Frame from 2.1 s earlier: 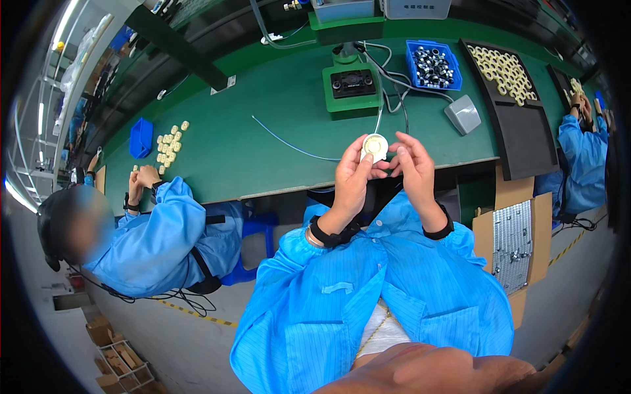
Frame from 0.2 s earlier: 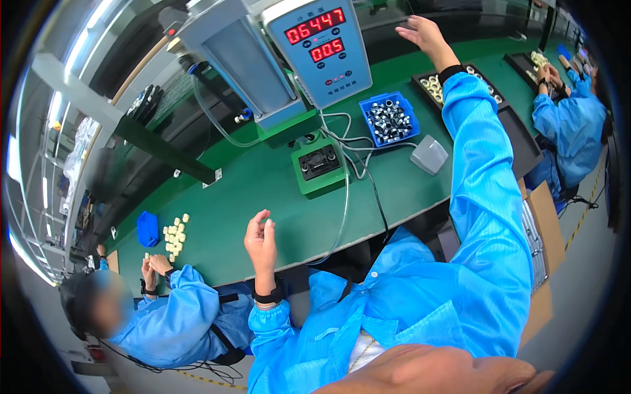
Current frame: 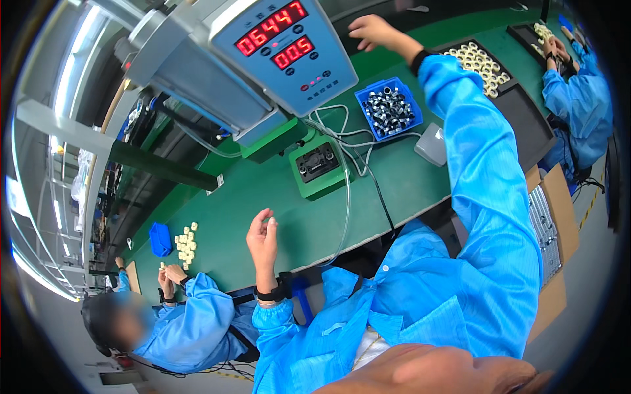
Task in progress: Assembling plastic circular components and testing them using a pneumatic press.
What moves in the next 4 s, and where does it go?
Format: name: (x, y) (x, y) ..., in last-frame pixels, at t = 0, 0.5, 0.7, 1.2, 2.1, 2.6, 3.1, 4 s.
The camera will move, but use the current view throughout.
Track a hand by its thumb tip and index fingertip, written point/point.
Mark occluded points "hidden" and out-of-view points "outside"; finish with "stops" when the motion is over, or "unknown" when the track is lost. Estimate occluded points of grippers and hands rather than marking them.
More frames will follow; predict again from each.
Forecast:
white teardrop housing with blue wire: hidden hidden hidden hidden (315, 243) (334, 247) (343, 241) (350, 234)
left hand: (273, 223)/(268, 212) (290, 212)/(284, 202) (298, 207)/(292, 198) (306, 216)/(302, 203) (307, 258)/(310, 230) (312, 256)/(333, 235) (322, 249)/(343, 228) (331, 243)/(350, 223)
right hand: (353, 37)/(351, 32) (273, 93)/(261, 84) (284, 139)/(259, 127) (456, 82)/(442, 66) (349, 248)/(329, 223) (400, 217)/(391, 222) (413, 211)/(410, 219) (419, 208)/(415, 215)

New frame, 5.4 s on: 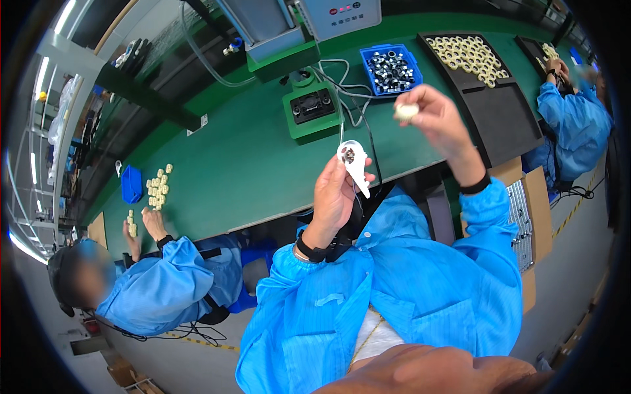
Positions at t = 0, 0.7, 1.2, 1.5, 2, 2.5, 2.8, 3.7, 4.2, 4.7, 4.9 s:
white teardrop housing with blue wire: (353, 162) (308, 177) (307, 180) (310, 180) (310, 184) (300, 185) (301, 183) (394, 28) (405, 12) outside outside
cream plastic gear: (406, 112) (355, 161) (352, 167) (353, 167) (351, 169) (330, 163) (330, 162) (396, 25) hidden hidden hidden
left hand: (336, 163)/(354, 152) (347, 181)/(337, 153) (350, 183)/(338, 154) (351, 182)/(339, 153) (352, 184)/(340, 155) (323, 174)/(328, 149) (320, 171)/(328, 148) (368, 217)/(375, 194) (355, 229)/(362, 208) (290, 184)/(283, 167) (297, 185)/(291, 170)
right hand: (413, 120)/(412, 106) (362, 173)/(355, 152) (362, 179)/(354, 158) (361, 177)/(354, 156) (361, 182)/(352, 163) (370, 173)/(364, 159) (358, 195)/(350, 198) (398, 37)/(389, 44) (352, 56)/(347, 61) (416, 110)/(410, 108) (421, 100)/(416, 99)

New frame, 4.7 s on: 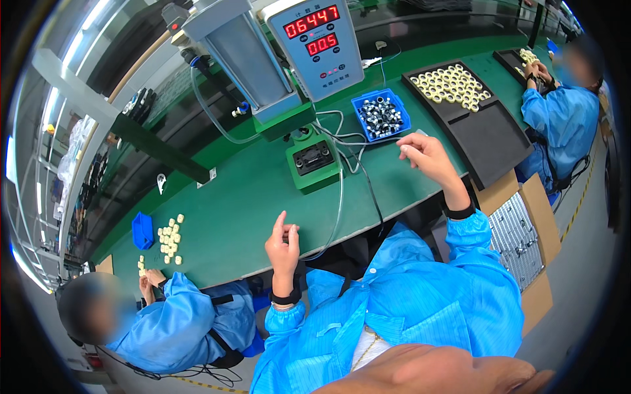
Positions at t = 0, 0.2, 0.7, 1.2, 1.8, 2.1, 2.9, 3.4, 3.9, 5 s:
left hand: (297, 232)/(289, 216) (303, 232)/(296, 219) (302, 232)/(297, 223) (298, 235)/(297, 228) (298, 234)/(296, 227) (296, 236)/(295, 229) (307, 227)/(302, 222) (312, 225)/(306, 221) (314, 226)/(308, 219) (268, 161)/(265, 156)
right hand: (404, 150)/(399, 149) (408, 140)/(403, 139) (383, 78)/(384, 76) (406, 72)/(404, 67) (475, 114)/(475, 108) (471, 111)/(474, 110) (483, 108)/(482, 102) (482, 101)/(478, 93) (487, 79)/(486, 74) (338, 213)/(323, 203)

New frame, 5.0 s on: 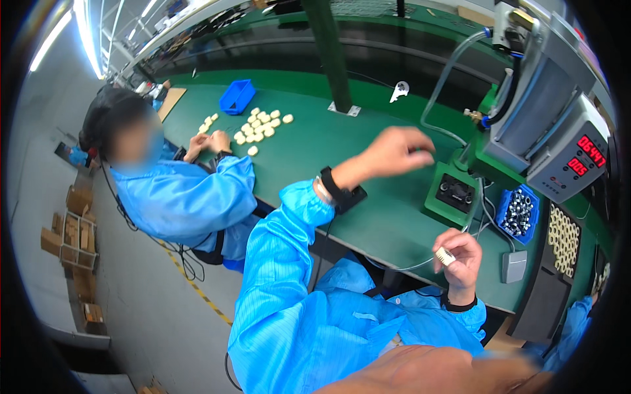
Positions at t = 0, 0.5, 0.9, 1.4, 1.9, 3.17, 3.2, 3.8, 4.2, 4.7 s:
white teardrop housing with blue wire: (399, 91) (414, 92) (414, 94) (406, 182) (419, 226) (430, 245) (430, 245) (431, 253) (454, 261) (562, 239)
cream plastic gear: (445, 256) (438, 266) (438, 249) (427, 217) (428, 229) (437, 238) (437, 238) (436, 238) (447, 247) (556, 216)
left hand: (430, 162)/(431, 154) (413, 101)/(405, 93) (414, 111)/(410, 114) (408, 205)/(398, 162) (415, 245)/(415, 210) (423, 259)/(427, 225) (423, 259)/(427, 226) (425, 270)/(433, 234) (430, 281)/(441, 240) (398, 241)/(404, 232)
right hand: (452, 269)/(447, 248) (440, 283)/(438, 257) (438, 267)/(441, 237) (419, 231)/(439, 206) (417, 241)/(436, 223) (429, 249)/(446, 234) (430, 248)/(445, 233) (428, 266)/(451, 239) (444, 267)/(441, 262) (547, 233)/(541, 226)

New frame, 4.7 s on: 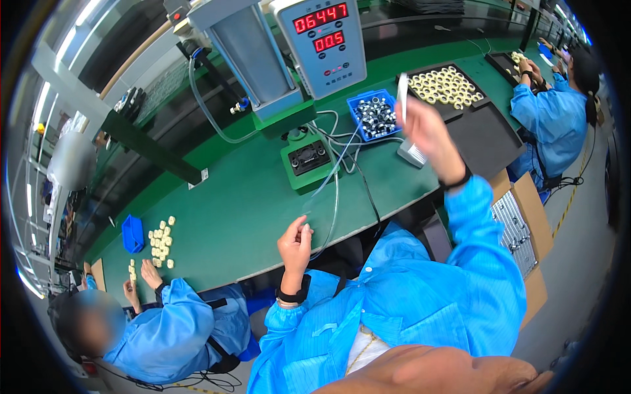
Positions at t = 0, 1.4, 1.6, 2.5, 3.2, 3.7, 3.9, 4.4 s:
white teardrop housing with blue wire: (402, 94) (471, 32) (471, 32) (471, 32) (471, 32) (471, 32) (471, 32) hidden
left hand: (308, 229)/(306, 219) (377, 245)/(370, 232) (382, 242)/(372, 232) (436, 222)/(423, 165) (248, 251)/(245, 247) (268, 244)/(261, 240) (264, 249)/(258, 245) (273, 239)/(269, 240)
right hand: (410, 103)/(399, 105) (354, 204)/(350, 185) (379, 200)/(372, 175) (399, 302)/(383, 209) (413, 191)/(410, 187) (426, 161)/(424, 156) (417, 160)/(417, 148) (407, 162)/(422, 136)

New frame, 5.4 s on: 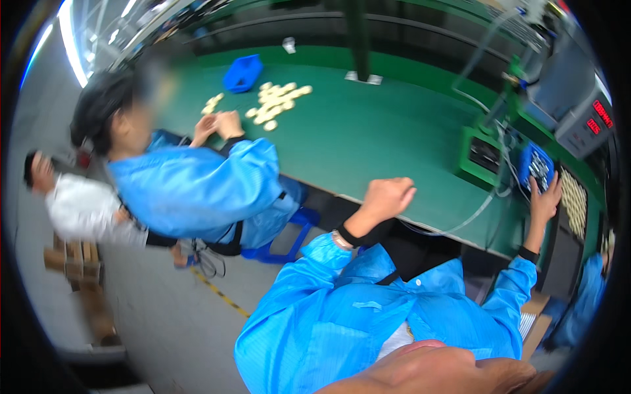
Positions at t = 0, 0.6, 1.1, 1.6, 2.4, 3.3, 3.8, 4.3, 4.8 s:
bunch of cream plastic gears: (271, 105) (271, 105) (266, 112) (262, 113) (315, 125) (407, 149) (407, 155) stops
pair of cream plastic gears: hidden hidden hidden hidden hidden (380, 109) (377, 109) (394, 117) (406, 122)
left hand: (414, 193)/(409, 190) (411, 191)/(408, 188) (304, 108)/(287, 95) (280, 99)/(255, 100) (333, 120)/(310, 109) (435, 172)/(428, 144) (379, 122)/(373, 97) (396, 121)/(394, 115) (400, 132)/(406, 117)
right hand: (536, 181)/(557, 174) (531, 171)/(544, 164) (530, 174)/(542, 165) (530, 180)/(542, 170) (529, 182)/(540, 173) stops

